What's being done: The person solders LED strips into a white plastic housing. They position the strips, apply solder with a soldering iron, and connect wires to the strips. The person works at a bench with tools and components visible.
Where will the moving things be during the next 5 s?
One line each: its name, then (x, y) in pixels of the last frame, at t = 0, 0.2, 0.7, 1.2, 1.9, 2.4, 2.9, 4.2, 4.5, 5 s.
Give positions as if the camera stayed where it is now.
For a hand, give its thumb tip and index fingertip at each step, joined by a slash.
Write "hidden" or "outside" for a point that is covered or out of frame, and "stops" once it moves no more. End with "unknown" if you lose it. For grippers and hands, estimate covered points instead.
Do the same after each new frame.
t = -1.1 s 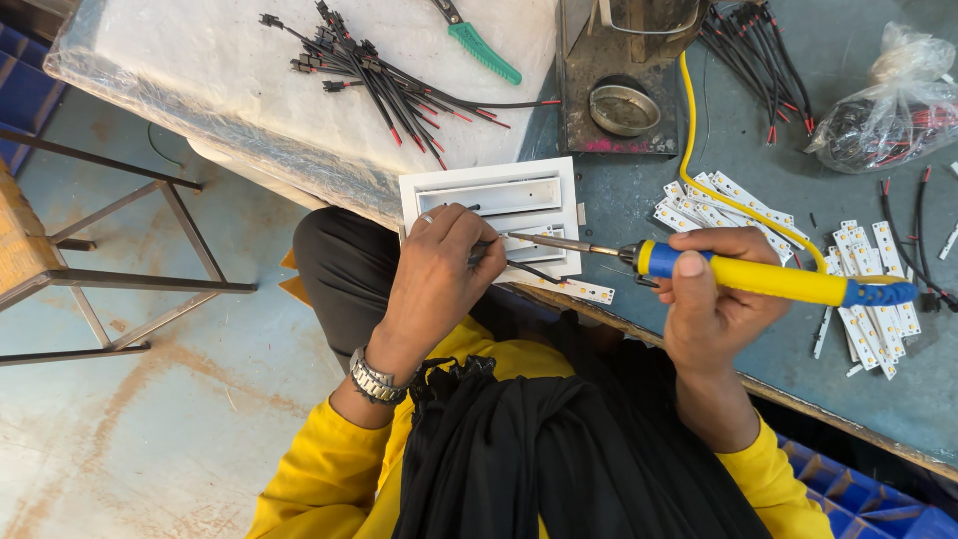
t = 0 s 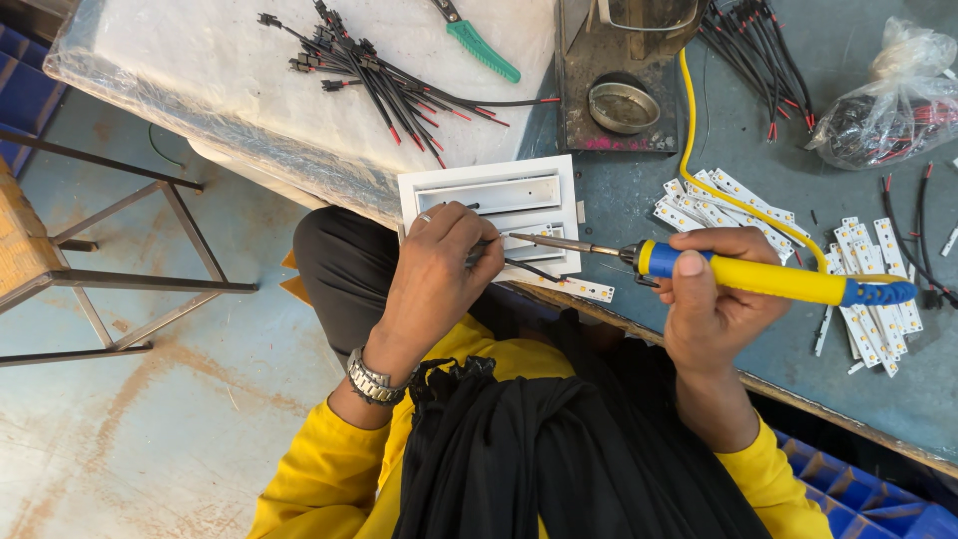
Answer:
yellow and blue soldering iron: (733, 273) (726, 271) (740, 274) (896, 190) (906, 80) (775, 128) (711, 140) stops
white plastic housing with wired LED strips: (494, 217) (494, 217) (494, 217) (494, 217) (494, 217) (498, 229) (553, 215) outside outside outside
left hand: (497, 244)/(488, 239) (496, 245)/(489, 240) (496, 246)/(489, 238) (480, 247)/(473, 244) (462, 298)/(460, 277) (441, 363)/(469, 256) (427, 405)/(498, 331) (574, 433)/(624, 379) (626, 409)/(667, 356) (713, 292)/(749, 254)
right hand: (690, 255)/(685, 253) (682, 254)/(678, 250) (699, 255)/(692, 251) (876, 162)/(874, 148) (874, 44)/(876, 35) (734, 76)/(761, 50) (688, 304)/(588, 258) outside outside outside

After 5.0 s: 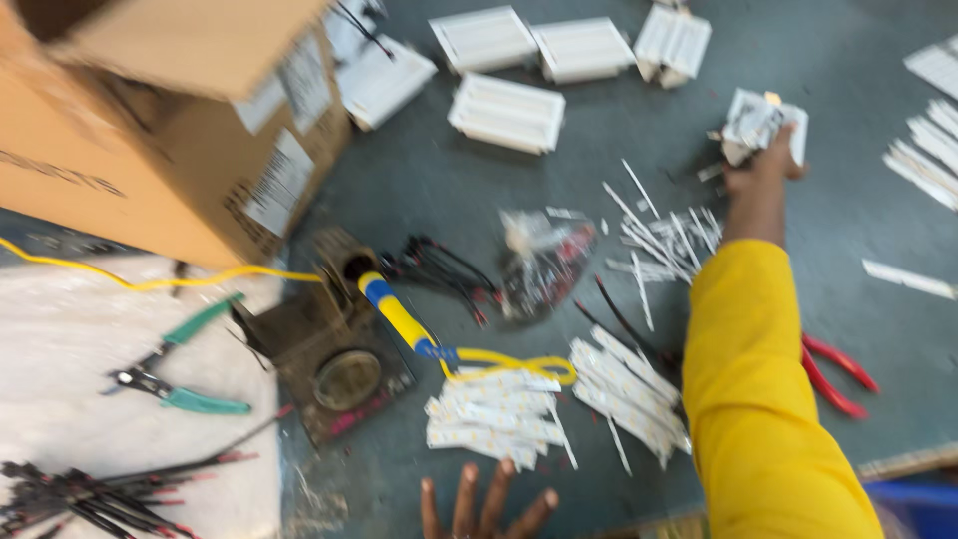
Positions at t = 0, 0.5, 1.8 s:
white plastic housing with wired LED strips: (765, 129) (747, 127) (870, 288)
right hand: (811, 90)/(807, 125) (797, 87)/(767, 61) outside

